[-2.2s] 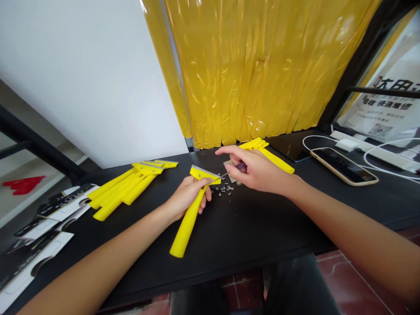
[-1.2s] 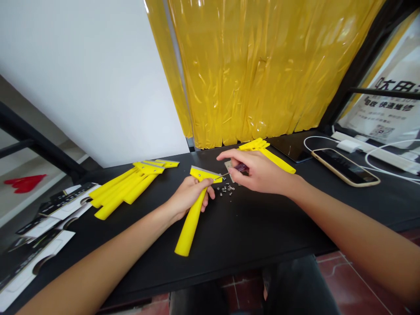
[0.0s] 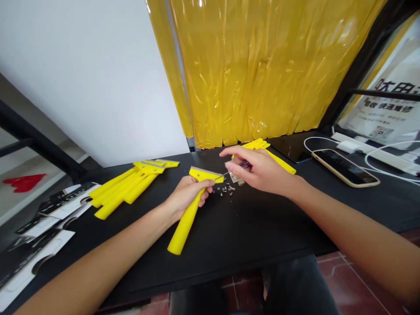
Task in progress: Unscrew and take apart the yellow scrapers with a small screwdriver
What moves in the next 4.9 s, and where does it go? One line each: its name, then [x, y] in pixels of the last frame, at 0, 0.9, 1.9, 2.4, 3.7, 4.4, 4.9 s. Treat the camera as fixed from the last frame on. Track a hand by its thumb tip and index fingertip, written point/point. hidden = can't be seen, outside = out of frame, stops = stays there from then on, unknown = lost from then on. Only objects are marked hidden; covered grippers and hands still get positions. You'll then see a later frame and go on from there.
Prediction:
small screwdriver: [234, 169] [232, 168] [239, 159] [238, 159] [225, 166] [226, 164] [226, 168]
metal scraper blade: [207, 171] [209, 171] [211, 172] stops
small yellow scraper clamp plate: [206, 176] [208, 176] [209, 177] [211, 178] stops
left hand: [217, 182]/[211, 190] [219, 184]/[210, 192] [218, 184]/[212, 195] [214, 178]/[213, 187] [218, 178]/[215, 182] [218, 178]/[212, 182] [217, 177]/[211, 181]
right hand: [230, 167]/[221, 158] [235, 163]/[226, 159] [239, 153]/[232, 151] [232, 154]/[231, 153] [226, 167]/[225, 166] [229, 158]/[233, 163] [230, 167]/[234, 168]

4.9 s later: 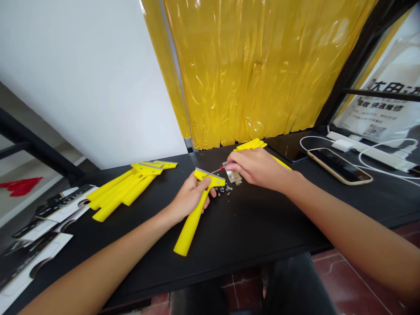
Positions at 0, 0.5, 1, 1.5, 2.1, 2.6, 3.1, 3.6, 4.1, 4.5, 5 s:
right hand: [226, 168]/[231, 169] [229, 172]/[230, 172] [228, 171]/[220, 168] [224, 176]/[215, 165] [225, 173]/[214, 163] [224, 176]/[211, 165] [222, 175]/[213, 165] [222, 174]/[214, 165] [221, 175]/[214, 167] [223, 172]/[215, 162] [223, 169]/[216, 159]

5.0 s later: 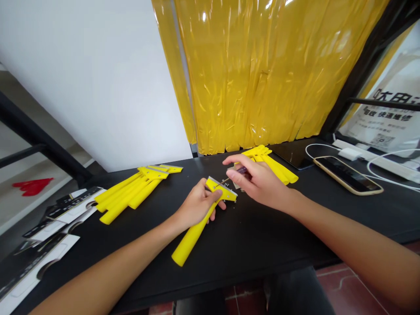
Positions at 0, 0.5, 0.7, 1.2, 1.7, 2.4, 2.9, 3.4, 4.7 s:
yellow scraper: [200, 221] [200, 221] [201, 221] [200, 221] [201, 220] [200, 215] [192, 204] [203, 187] [198, 194]
small screwdriver: [235, 175] [236, 177] [236, 178] [233, 176] [235, 180] [233, 178] [221, 173] [235, 163] [228, 174]
metal scraper blade: [223, 186] [223, 186] [223, 185] [222, 184] [222, 185] [221, 180] [209, 164] hidden [228, 187]
small yellow scraper clamp plate: [221, 191] [221, 191] [221, 190] [220, 190] [220, 190] [220, 185] [208, 172] hidden [223, 187]
left hand: [226, 189]/[215, 190] [225, 189]/[214, 190] [226, 189]/[215, 189] [225, 188]/[214, 188] [225, 188]/[214, 188] [222, 183]/[214, 184] [213, 177]/[198, 178] [211, 186]/[206, 188] [216, 193]/[218, 184]
right hand: [230, 175]/[224, 165] [234, 176]/[225, 162] [233, 176]/[225, 164] [233, 173]/[226, 166] [235, 175]/[225, 161] [235, 175]/[225, 164] [229, 179]/[220, 172] [235, 168]/[233, 170] [228, 204]/[217, 167]

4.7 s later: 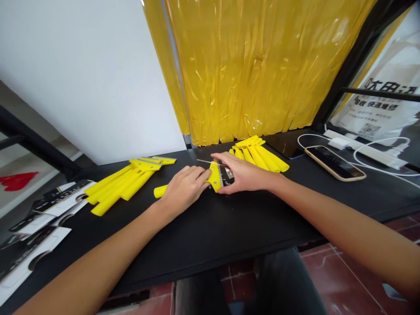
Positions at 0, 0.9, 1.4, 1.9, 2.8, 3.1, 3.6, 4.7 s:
small screwdriver: [220, 164] [220, 168] [221, 168] [221, 167] [221, 169] [221, 169] [222, 168] [238, 157]
metal scraper blade: [220, 177] [222, 179] [222, 178] [222, 176] [223, 176] [222, 178] [224, 174] [232, 165]
right hand: [220, 193]/[209, 157] [220, 195]/[209, 156] [222, 194]/[210, 153] [222, 193]/[210, 151] [221, 194]/[211, 155] [221, 196]/[210, 156] [219, 192]/[213, 153] [232, 172]/[228, 138]

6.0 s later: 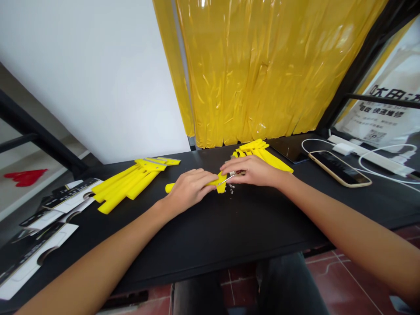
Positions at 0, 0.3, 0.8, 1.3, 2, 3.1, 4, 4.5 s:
yellow scraper: [197, 185] [198, 185] [197, 186] [199, 185] [193, 183] [187, 184] [188, 187] [255, 153]
small screwdriver: [235, 175] [230, 182] [230, 183] [235, 177] [233, 162] [255, 144] [226, 174] [285, 119]
small yellow scraper clamp plate: [222, 182] [223, 185] [223, 183] [225, 186] [220, 170] [247, 142] [248, 146] [248, 146]
left hand: [215, 187]/[218, 180] [216, 187]/[219, 180] [216, 187]/[216, 185] [218, 190]/[219, 188] [212, 184]/[212, 179] [209, 175]/[208, 168] [205, 171]/[203, 172] [208, 172]/[206, 176]
right hand: [228, 184]/[221, 177] [225, 198]/[217, 180] [225, 195]/[216, 183] [231, 190]/[222, 183] [225, 169]/[226, 175] [249, 147]/[251, 145] [211, 188]/[222, 189] [262, 121]/[270, 132]

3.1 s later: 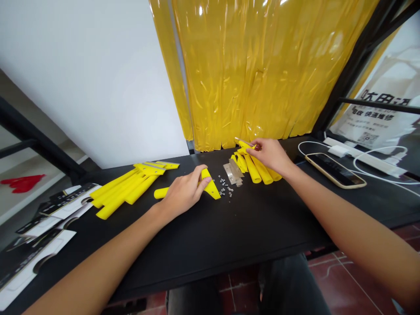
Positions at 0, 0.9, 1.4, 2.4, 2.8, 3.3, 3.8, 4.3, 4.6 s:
yellow scraper: [186, 188] [187, 191] [252, 156] [271, 159] stops
small screwdriver: [253, 147] [224, 177] [280, 123] [265, 129] [245, 142] [236, 143] [221, 171] stops
yellow scraper: [127, 190] [127, 190] [127, 190] [127, 190] [123, 189] [135, 181] [178, 187] [183, 190] [183, 191]
left hand: [208, 179]/[206, 171] [203, 175]/[202, 175] [207, 176]/[205, 179] [192, 169]/[190, 157] [152, 178]/[139, 179] [159, 173]/[156, 167] [196, 167]/[197, 178] [202, 171]/[198, 187] [201, 170]/[196, 187]
right hand: [247, 150]/[248, 148] [210, 191]/[220, 193] [259, 125]/[266, 135] [255, 128]/[258, 133] [240, 142]/[243, 149] [237, 144]/[234, 144] [218, 169]/[219, 179] stops

